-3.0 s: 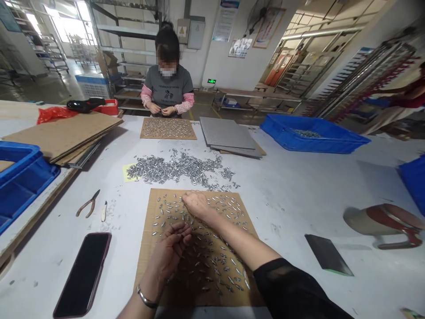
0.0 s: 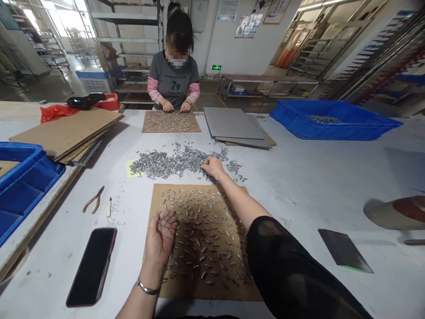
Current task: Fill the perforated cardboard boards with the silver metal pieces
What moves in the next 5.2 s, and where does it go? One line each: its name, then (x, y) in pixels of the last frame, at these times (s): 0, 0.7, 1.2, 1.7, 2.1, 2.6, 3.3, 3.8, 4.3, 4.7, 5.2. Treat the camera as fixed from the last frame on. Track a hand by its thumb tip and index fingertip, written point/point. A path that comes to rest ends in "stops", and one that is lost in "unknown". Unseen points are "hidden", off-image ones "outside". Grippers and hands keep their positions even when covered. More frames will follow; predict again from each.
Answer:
handful of silver metal pieces: (165, 230) hidden hidden (180, 236) (179, 240) (178, 236) (167, 231) (144, 226) (169, 232) (171, 233) (169, 235)
left hand: (159, 213)/(166, 214) (179, 221)/(182, 227) (175, 218)/(187, 226) (179, 220)/(186, 225) (181, 224)/(180, 224) (180, 222)/(179, 223) (167, 217)/(169, 222) (141, 214)/(135, 217) (159, 213)/(165, 214) (162, 214)/(168, 217) (170, 219)/(170, 220)
right hand: (205, 166)/(203, 166) (177, 238)/(177, 241) (184, 230)/(181, 235) (188, 225)/(183, 226) (183, 192)/(181, 194) (167, 189)/(165, 191) (169, 219)/(168, 223) (161, 205)/(164, 209) (165, 223)/(164, 226) (171, 222)/(168, 227) (161, 192)/(162, 195)

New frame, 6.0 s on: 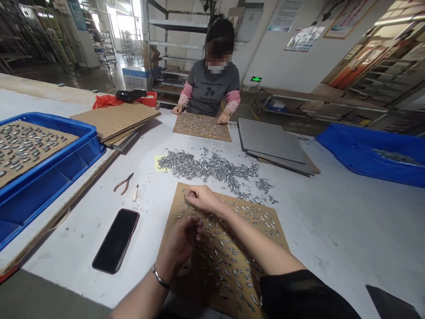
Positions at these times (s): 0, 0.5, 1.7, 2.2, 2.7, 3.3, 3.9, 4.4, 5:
handful of silver metal pieces: (193, 233) (194, 236) (173, 266) (141, 254) hidden hidden hidden hidden (181, 202)
left hand: (195, 216)/(197, 220) (199, 222)/(199, 224) (186, 262)/(184, 236) (143, 246)/(145, 235) (161, 235)/(155, 234) (171, 235)/(174, 235) (168, 231)/(170, 229) (181, 198)/(181, 198) (189, 192)/(193, 187)
right hand: (189, 199)/(186, 200) (185, 194)/(183, 197) (225, 244)/(222, 247) (186, 216)/(185, 223) (190, 217)/(188, 222) (243, 236)/(240, 242) (227, 178)/(232, 171) unknown

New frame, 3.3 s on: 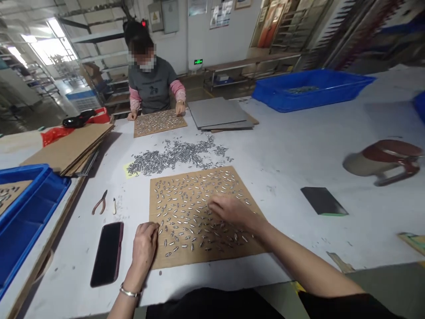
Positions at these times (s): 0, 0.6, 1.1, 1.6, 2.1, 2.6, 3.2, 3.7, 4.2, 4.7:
handful of silver metal pieces: hidden hidden hidden (154, 199) (144, 211) (145, 215) (158, 218) (159, 216) (151, 219) (172, 219)
left hand: (156, 230)/(160, 229) (151, 228)/(154, 225) (151, 196)/(151, 195) (158, 187)/(160, 182) (144, 204)/(143, 201) (145, 204)/(146, 203) (160, 205)/(160, 207) (159, 203)/(160, 203) (155, 205)/(153, 205) (179, 213)/(178, 219)
right hand: (210, 202)/(211, 208) (192, 162)/(194, 154) unknown

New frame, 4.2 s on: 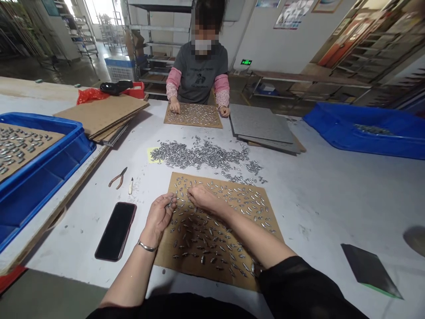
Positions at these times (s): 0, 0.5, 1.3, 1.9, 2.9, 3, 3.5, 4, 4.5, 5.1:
handful of silver metal pieces: (167, 210) (193, 221) (171, 207) (172, 208) (172, 203) (168, 203) (169, 204) (170, 206) (170, 204) (196, 228)
left hand: (174, 198)/(171, 196) (204, 218)/(197, 222) (180, 198)/(174, 199) (182, 201)/(176, 200) (176, 195)/(173, 196) (173, 193)/(171, 192) (172, 197)/(171, 196) (174, 198)/(171, 198) (173, 198)/(171, 197) (207, 218)/(198, 223)
right hand: (190, 195)/(192, 200) (206, 221)/(205, 221) (194, 193)/(193, 197) (195, 183)/(194, 189) (217, 196)/(218, 203) (208, 194)/(208, 199) (200, 193)/(200, 199) (195, 198)/(195, 202) (198, 195)/(200, 199) (204, 227)/(202, 222)

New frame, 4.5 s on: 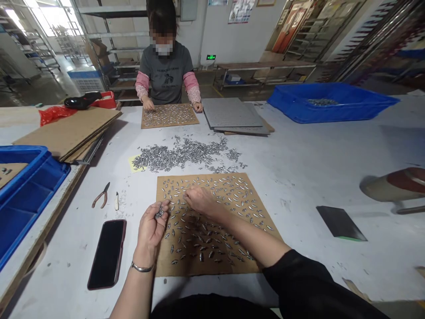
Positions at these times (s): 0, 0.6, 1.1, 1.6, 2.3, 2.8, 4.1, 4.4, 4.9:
handful of silver metal pieces: (159, 213) (188, 232) (221, 289) (220, 272) (209, 257) (206, 253) (198, 253) stops
left hand: (162, 206)/(160, 205) (196, 219)/(189, 226) (231, 270)/(219, 274) (228, 256)/(219, 254) (216, 245)/(210, 249) (213, 243)/(206, 244) (204, 238)/(201, 238) (207, 237)/(202, 239) (206, 238)/(201, 233)
right hand: (187, 196)/(190, 200) (195, 228)/(193, 224) (230, 276)/(227, 279) (233, 235)/(230, 239) (227, 200)/(227, 204) (222, 204)/(222, 209) (208, 200)/(208, 207) (210, 239)/(209, 241) (219, 197)/(219, 204)

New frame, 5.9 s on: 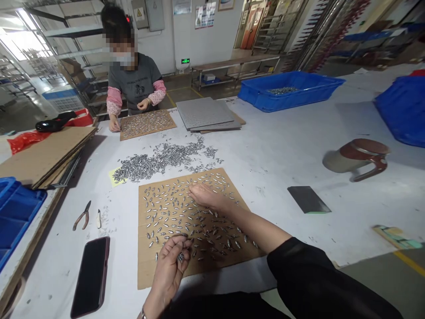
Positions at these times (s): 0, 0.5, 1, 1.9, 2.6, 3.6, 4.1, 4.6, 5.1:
handful of silver metal pieces: (181, 256) (180, 256) (179, 255) (185, 255) (181, 250) (183, 255) (179, 256) (170, 255) (159, 248)
left hand: (184, 242)/(183, 240) (183, 242)/(182, 240) (181, 241)/(181, 239) (186, 242)/(189, 238) (179, 234)/(182, 232) (185, 244)/(181, 239) (182, 244)/(180, 243) (174, 242)/(171, 240) (167, 235)/(163, 236)
right hand: (190, 193)/(192, 196) (183, 197)/(187, 202) (181, 197)/(182, 199) (190, 202)/(190, 206) (185, 249)/(183, 248) (185, 239)/(186, 240) (189, 191)/(192, 195) (188, 191)/(191, 195) (169, 235)/(168, 237)

